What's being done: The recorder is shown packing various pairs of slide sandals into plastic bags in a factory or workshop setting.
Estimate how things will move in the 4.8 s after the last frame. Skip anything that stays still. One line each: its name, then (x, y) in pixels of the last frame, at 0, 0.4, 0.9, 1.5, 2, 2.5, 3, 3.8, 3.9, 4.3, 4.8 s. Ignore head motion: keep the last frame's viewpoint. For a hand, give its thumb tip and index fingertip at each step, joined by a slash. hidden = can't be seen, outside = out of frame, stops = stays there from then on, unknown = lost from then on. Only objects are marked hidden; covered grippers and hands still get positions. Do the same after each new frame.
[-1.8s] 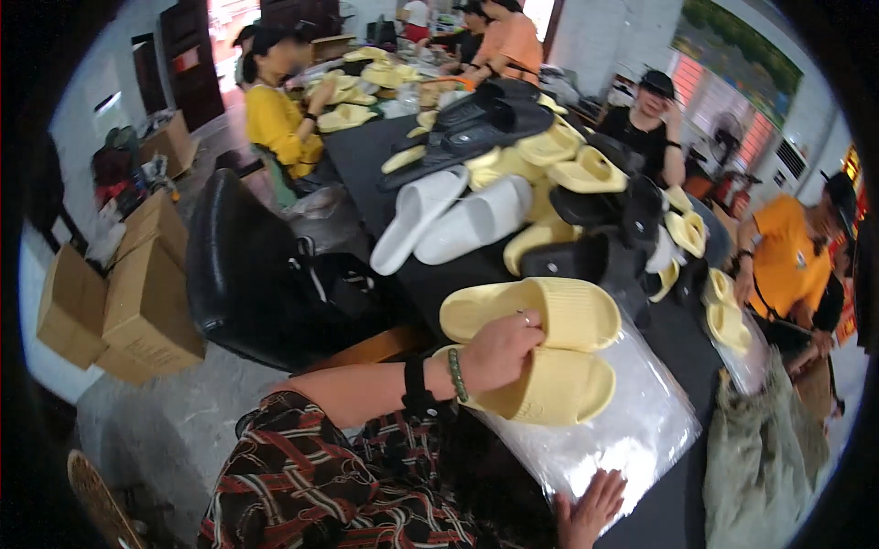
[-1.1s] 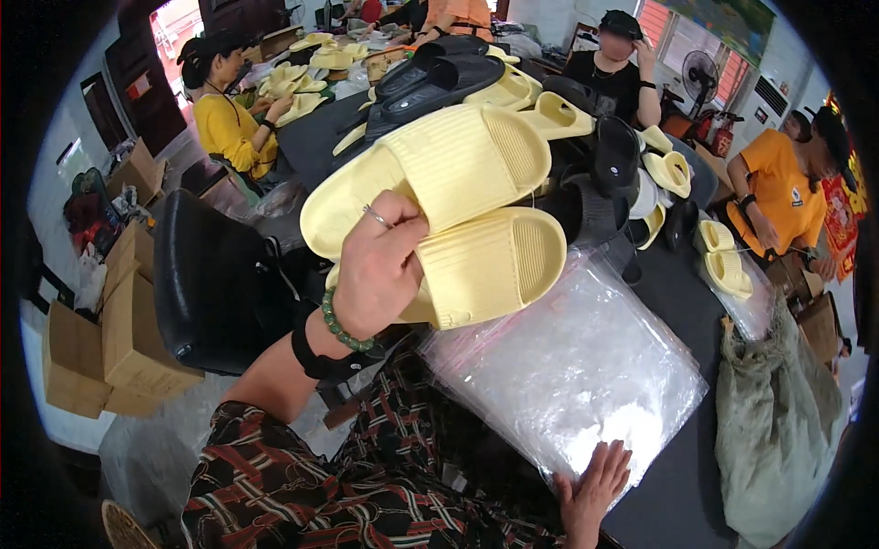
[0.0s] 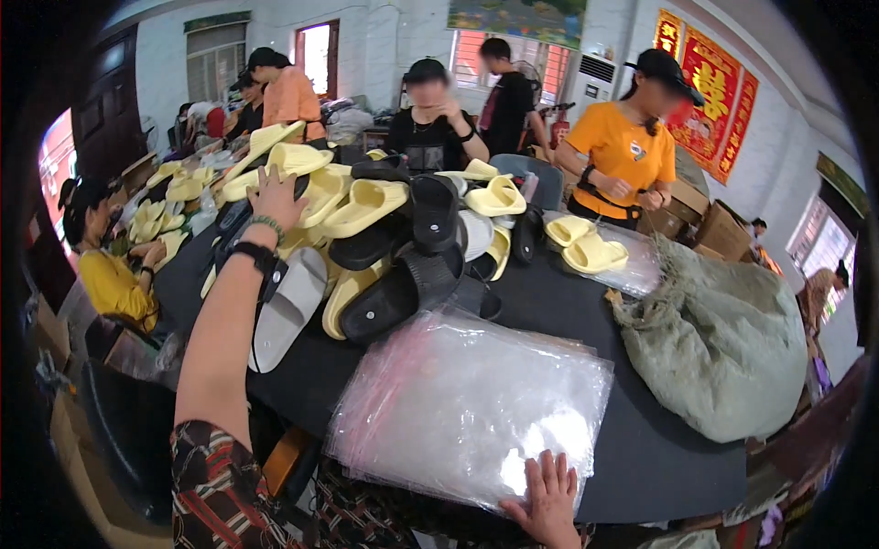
pair of yellow slide sandals: hidden hidden hidden outside outside outside outside (587, 413) (512, 406) (469, 424) (455, 419)
clear plastic bag: hidden hidden hidden outside outside outside outside (582, 376) (501, 377) (452, 416) (451, 418)
left hand: (303, 206)/(290, 178) (478, 471)/(482, 423) (475, 468)/(476, 429) (461, 465)/(468, 433) (466, 467)/(482, 438) (464, 467)/(479, 438) (469, 473)/(479, 446) (430, 453)/(435, 416) (409, 438)/(422, 410) (390, 438)/(403, 416) (364, 424)/(359, 397)
right hand: (508, 502)/(535, 460) (515, 501)/(540, 460) (501, 500)/(534, 457) (606, 500)/(642, 473) outside outside unknown

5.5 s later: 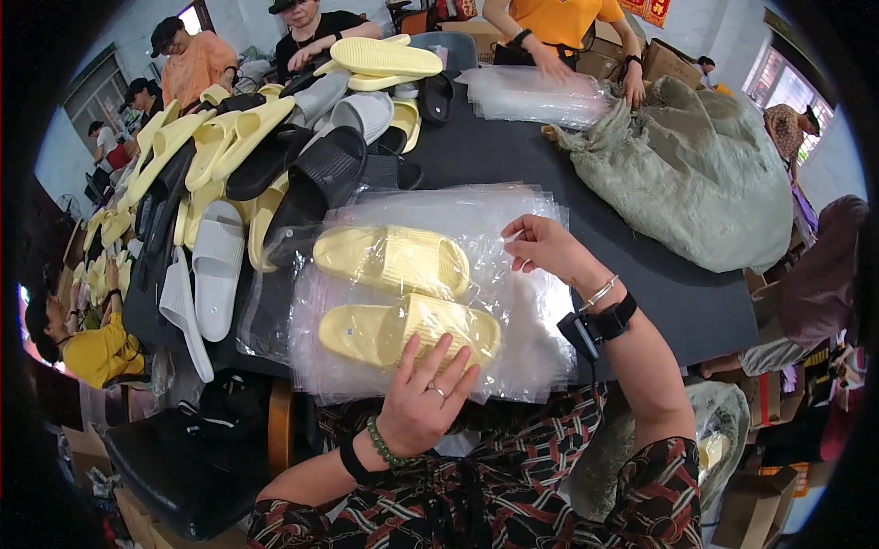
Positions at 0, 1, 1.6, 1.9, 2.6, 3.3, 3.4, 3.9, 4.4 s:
pair of yellow slide sandals: (401, 298) (435, 268) (435, 268) (435, 268) (441, 273) (305, 290) (268, 281) (381, 201) (479, 268)
clear plastic bag: (385, 298) (424, 277) (419, 281) (415, 283) (399, 287) (427, 291) (387, 291) stops
left hand: (460, 394)/(473, 370) (493, 394)/(508, 368) (326, 282)/(337, 256) (350, 261)/(364, 245) (465, 290)/(453, 258) (290, 291)/(291, 274) (246, 287)/(245, 272) (394, 201)/(380, 184) (500, 263)/(480, 256)
right hand: (508, 246)/(506, 239) (537, 223)/(543, 182) (530, 363)/(530, 260) (534, 365)/(535, 261) (542, 376)/(547, 273) (530, 379)/(530, 279) (531, 380)/(531, 279) (528, 397)/(516, 300) (526, 401)/(536, 304)

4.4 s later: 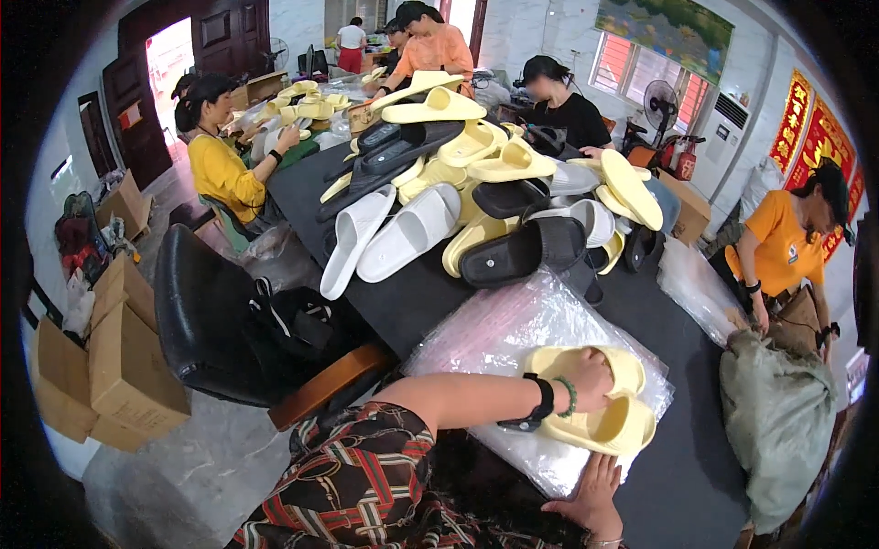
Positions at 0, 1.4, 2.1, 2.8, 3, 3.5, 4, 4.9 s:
pair of yellow slide sandals: (593, 398) (490, 375) (488, 374) (490, 367) (497, 350) (427, 249) (461, 160) (512, 145)
left hand: (606, 405)/(596, 389) (502, 385)/(500, 365) (490, 378)/(480, 354) (492, 371)/(471, 366) (482, 360)/(474, 351) (401, 280)/(405, 259) (468, 166)/(448, 163) (536, 436)/(550, 399)
right hand: (540, 512)/(604, 450) (578, 486)/(606, 451) stops

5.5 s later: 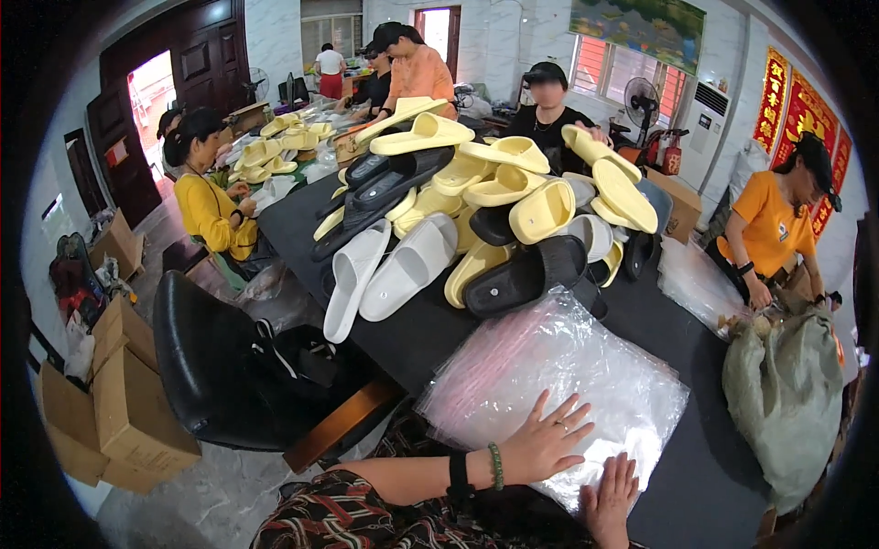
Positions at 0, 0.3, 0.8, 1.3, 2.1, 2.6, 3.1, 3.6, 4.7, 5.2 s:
pair of white slide sandals: hidden hidden hidden hidden hidden hidden outside outside (618, 402) (624, 411)
clear plastic bag: hidden hidden hidden hidden hidden hidden outside outside (621, 403) (625, 412)
left hand: (577, 461)/(588, 425) (559, 460)/(572, 430) (534, 437)/(553, 412) (544, 443)/(563, 421) (534, 432)/(556, 413) (530, 422)/(552, 410) (540, 434)/(557, 410) (543, 439)/(561, 414) (486, 375)/(500, 355) (517, 360)/(516, 333)
right hand: (585, 492)/(613, 461) (591, 497)/(619, 465) outside outside outside unknown

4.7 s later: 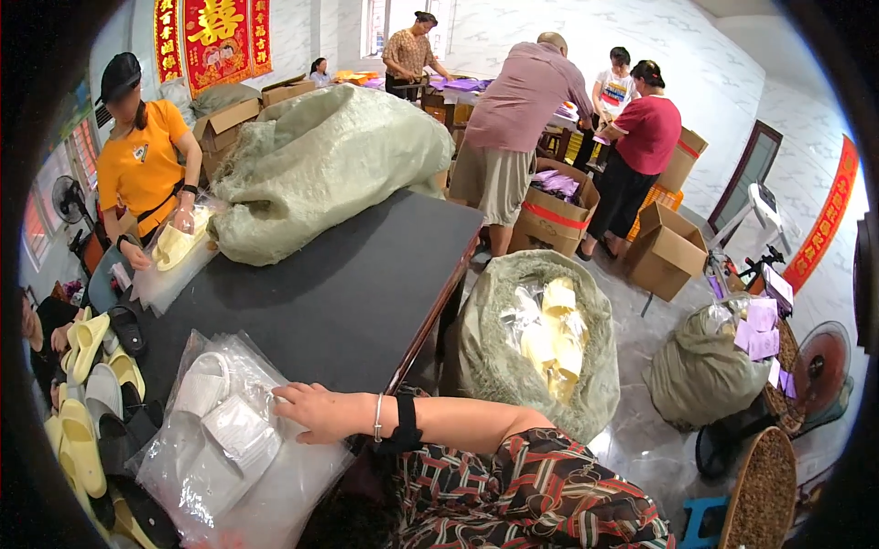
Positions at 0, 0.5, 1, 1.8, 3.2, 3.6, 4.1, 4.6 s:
pair of white slide sandals: (220, 432) (226, 430) (227, 430) (226, 431) (225, 430) (226, 432) (219, 438) (216, 451)
clear plastic bag: (222, 428) (229, 426) (230, 425) (229, 426) (228, 427) (229, 428) (211, 445) (212, 461)
left hand: outside/(201, 530) (194, 528)/(176, 518) (201, 525)/(183, 515) (203, 527)/(186, 516) (193, 526)/(176, 512) (179, 527)/(182, 512) (179, 506)/(187, 500) (164, 522)/(165, 512)
right hand: (306, 437)/(278, 408) (311, 438)/(282, 413) (311, 440)/(285, 415) (312, 441)/(284, 416) (311, 442)/(283, 417) (312, 442)/(284, 417) (307, 414)/(281, 399) (305, 413)/(278, 395)

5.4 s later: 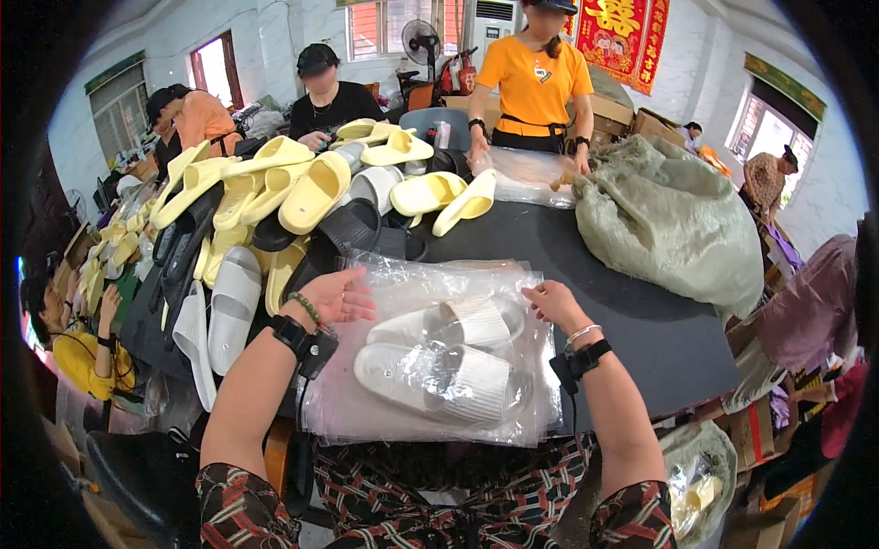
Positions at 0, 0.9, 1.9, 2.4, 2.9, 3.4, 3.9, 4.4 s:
pair of white slide sandals: (445, 357) (438, 345) (444, 349) (445, 348) (446, 360) (461, 344) (455, 356) (446, 348)
clear plastic bag: (429, 350) (429, 338) (434, 340) (441, 339) (437, 350) (445, 336) (444, 341) (438, 341)
left hand: (361, 267)/(368, 292) (343, 327)/(354, 307) (373, 376)/(389, 342) (375, 365)/(387, 337) (415, 395)/(436, 350) (427, 368)/(459, 328) (419, 369)/(452, 339) (449, 363)/(470, 336)
right hand: (524, 292)/(533, 301) (528, 398)/(525, 310) (515, 343)/(520, 317) (533, 342)/(537, 316) (530, 350)/(533, 327) (547, 341)/(546, 320) (542, 349)/(540, 331) (528, 351)/(526, 331)

